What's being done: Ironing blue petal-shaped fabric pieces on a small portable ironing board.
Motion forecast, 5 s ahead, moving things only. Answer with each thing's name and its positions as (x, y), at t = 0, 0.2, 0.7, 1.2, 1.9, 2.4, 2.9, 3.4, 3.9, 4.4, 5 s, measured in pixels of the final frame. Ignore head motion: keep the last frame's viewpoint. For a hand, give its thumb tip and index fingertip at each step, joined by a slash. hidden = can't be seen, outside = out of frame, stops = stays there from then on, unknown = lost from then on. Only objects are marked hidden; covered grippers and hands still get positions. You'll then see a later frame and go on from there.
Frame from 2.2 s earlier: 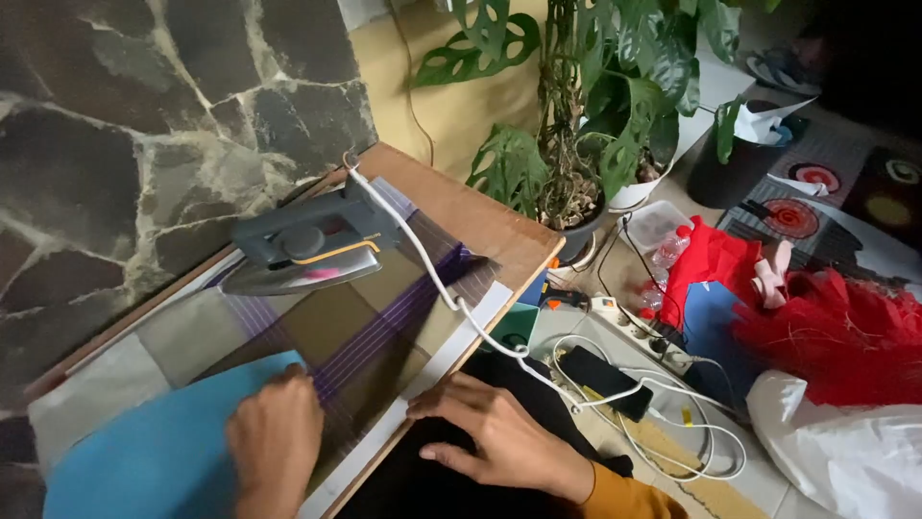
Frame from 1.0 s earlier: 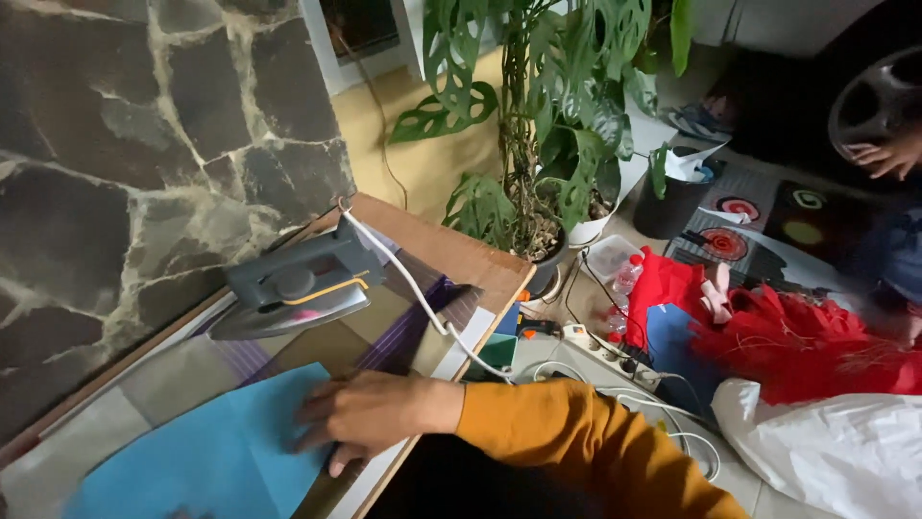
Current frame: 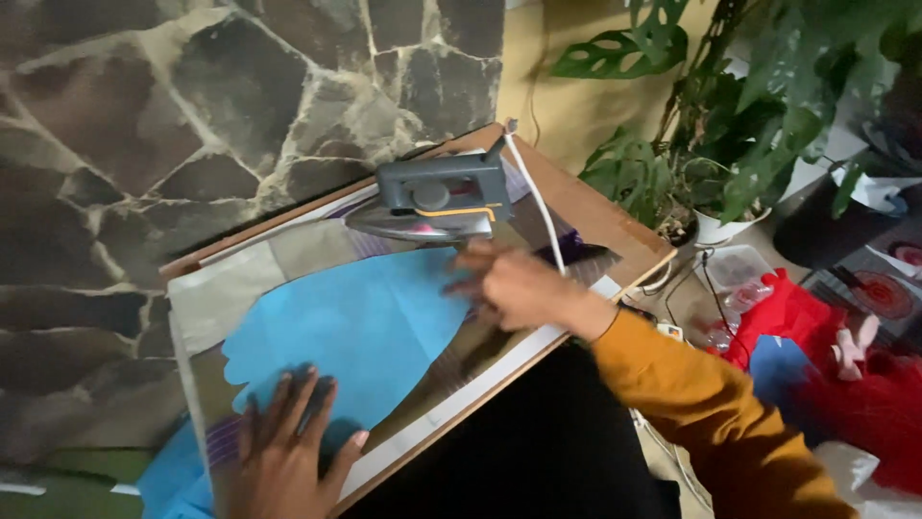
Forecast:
grey electric iron: (435, 199) (411, 209) (436, 203) (378, 310) (312, 334) (274, 332) (353, 396) (294, 384) (385, 274) (427, 322) (331, 306)
blue petal-shaped fabric piece: (346, 332) (338, 347) (301, 355) stops
left hand: (361, 441)/(331, 391) (335, 450)/(311, 401) (239, 448)/(230, 418) (294, 450)/(267, 427) (240, 467)/(232, 466) (225, 485)/(231, 495) outside/(219, 514) outside (330, 464)/(304, 439) (293, 469)/(290, 456) (292, 400)/(226, 385)
right hand: (490, 303)/(451, 290) (406, 188)/(395, 162) (381, 188)/(403, 163) (320, 329)/(347, 269) (231, 366)/(248, 330) (181, 362)/(215, 308) (259, 448)/(291, 383) (198, 437)/(231, 376) (331, 308)/(346, 266) (389, 357)/(391, 323) (256, 326)/(299, 281)

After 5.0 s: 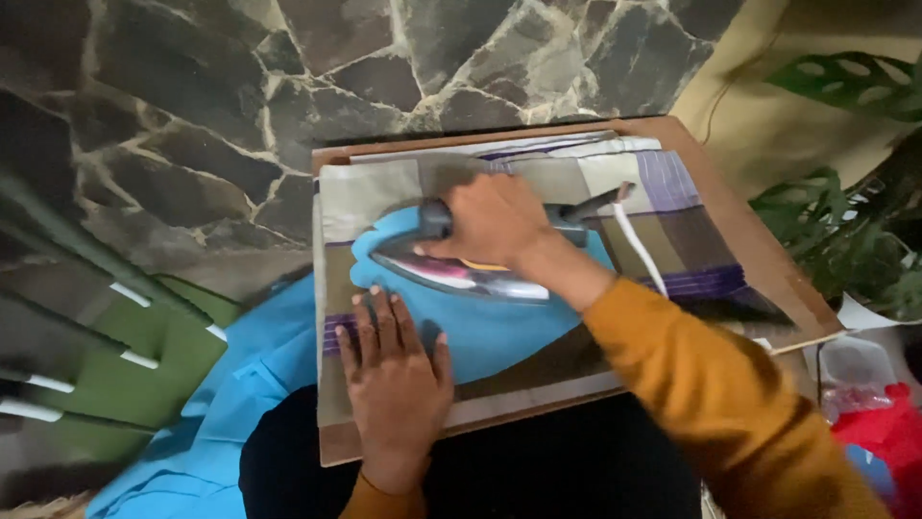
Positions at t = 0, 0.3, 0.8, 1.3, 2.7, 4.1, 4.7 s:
grey electric iron: (478, 257) (431, 214) (488, 290) (473, 230) (594, 285) (404, 331) (520, 343)
left hand: (441, 340)/(391, 298) (443, 343)/(394, 301) (434, 347)/(378, 309) (443, 352)/(390, 311) (408, 465)/(369, 416) (285, 373)/(261, 339) (260, 391)/(246, 355)
right hand: (424, 251)/(476, 224) (378, 198)/(418, 173) (436, 279)/(484, 250) (425, 216)/(472, 190) (546, 329)/(559, 288) (339, 338)/(372, 289) (471, 376)/(481, 312)

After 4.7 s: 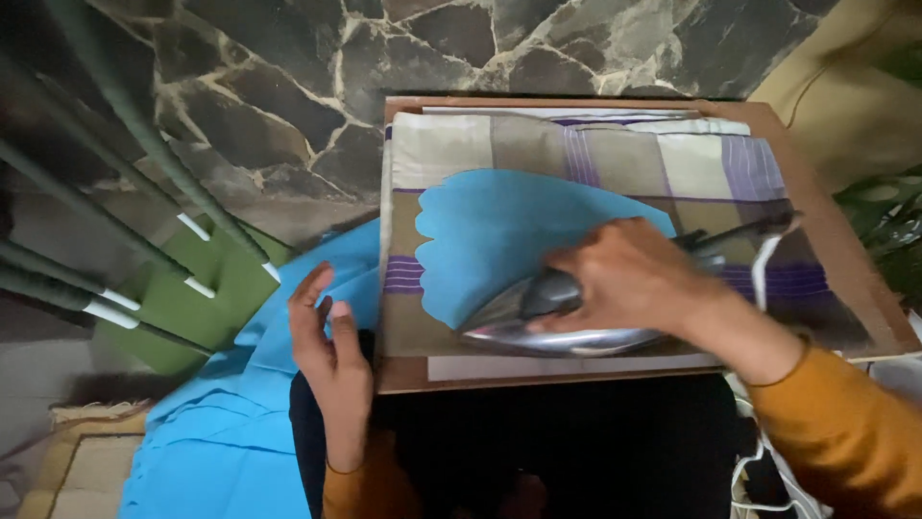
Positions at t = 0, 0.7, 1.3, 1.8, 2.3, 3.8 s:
grey electric iron: (591, 300) (531, 263) (496, 233) (495, 269) (530, 303) (531, 285)
left hand: (344, 310)/(334, 274) (504, 382)/(477, 323) (494, 387)/(468, 336) (479, 390)/(449, 350) (358, 362)/(351, 344) (416, 357)/(393, 324)
right hand: (539, 326)/(551, 267) (486, 251)/(535, 223) (446, 216)/(493, 187) (443, 262)/(484, 234) (486, 317)/(504, 280) (468, 309)/(498, 260)

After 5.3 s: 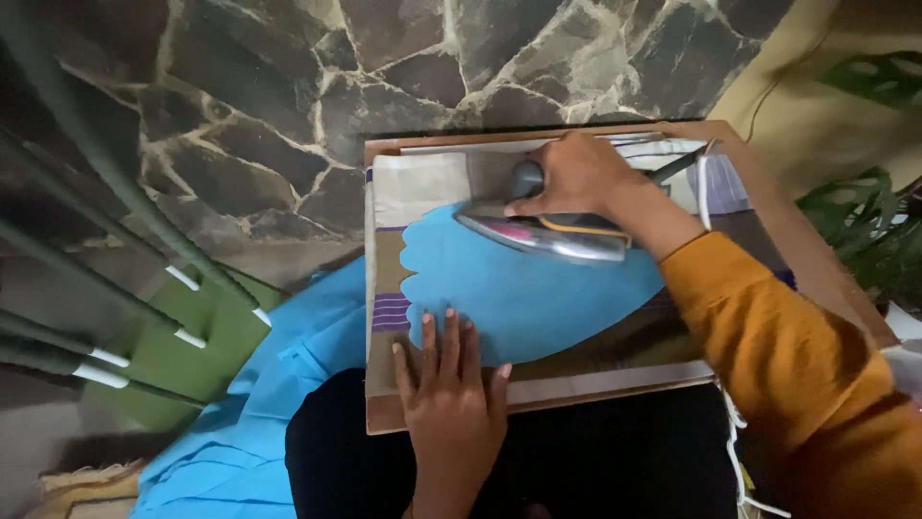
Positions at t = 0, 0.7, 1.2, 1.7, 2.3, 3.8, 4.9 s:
grey electric iron: (559, 219) (618, 249) (571, 314) (472, 299) (528, 328) (487, 249) (591, 223)
left hand: (507, 368)/(470, 331) (516, 365)/(488, 318) (386, 342)/(359, 308) (361, 343)/(323, 303) (336, 364)/(297, 318) (505, 361)/(466, 327) (495, 365)/(465, 320)
right hand: (513, 215)/(533, 169) (590, 256)/(605, 237) (545, 334)/(559, 291) (411, 310)/(450, 269) (489, 350)/(504, 315) (444, 243)/(475, 204) (548, 212)/(606, 187)

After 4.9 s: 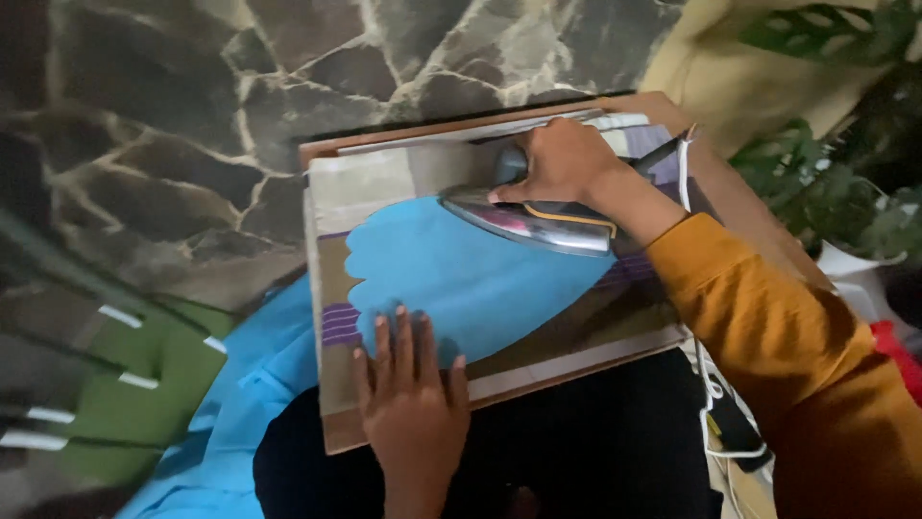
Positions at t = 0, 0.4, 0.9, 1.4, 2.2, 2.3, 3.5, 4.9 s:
grey electric iron: (540, 206) (587, 194) (615, 162) (662, 158) stops
blue petal-shaped fabric piece: (464, 280) (464, 280) (464, 280) (463, 288) (474, 267) (477, 250) (512, 273) (501, 269)
left hand: (458, 361)/(422, 320) (459, 372)/(425, 330) (453, 389)/(418, 342) (404, 239)/(388, 203) (410, 190)/(396, 188) (408, 164)/(401, 162) (462, 364)/(476, 326) (491, 391)/(502, 352)
right hand: (497, 199)/(552, 169) (551, 188)/(593, 161) (570, 162)/(606, 120) (505, 230)/(521, 232) (590, 213)/(591, 203) (601, 198)/(600, 188) (715, 354)/(728, 291) (798, 329)/(789, 287)

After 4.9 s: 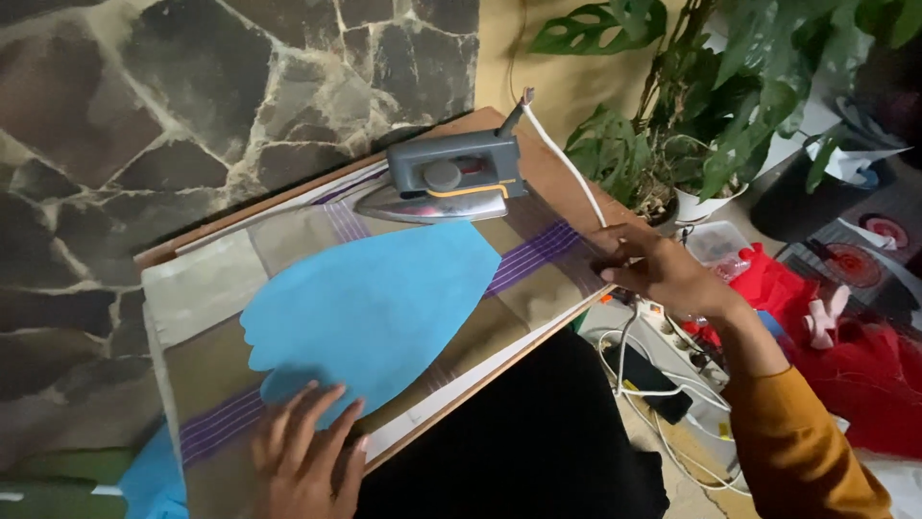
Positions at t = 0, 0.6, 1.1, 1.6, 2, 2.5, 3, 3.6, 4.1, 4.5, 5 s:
grey electric iron: (444, 180) (433, 182) (392, 263) (298, 311) (346, 326) (289, 360) (408, 326) (434, 282) (291, 282) (332, 272) (380, 235)
left hand: (365, 446)/(362, 404) (374, 459)/(355, 428) (334, 452)/(312, 432) (335, 467)/(307, 441) (336, 476)/(306, 444) (313, 489)/(286, 471) (276, 518)/(255, 505) (364, 435)/(327, 404) (368, 437)/(325, 408) (318, 370)/(273, 345) (327, 367)/(286, 343)
right hand: (610, 279)/(595, 246) (408, 178)/(415, 144) (344, 272)/(354, 241) (242, 331)/(284, 288) (290, 347)/(311, 304) (222, 404)/(235, 343) (377, 354)/(376, 324) (404, 300)/(408, 257) (231, 293)/(280, 245) (274, 282)/(316, 241) (338, 242)/(363, 200)

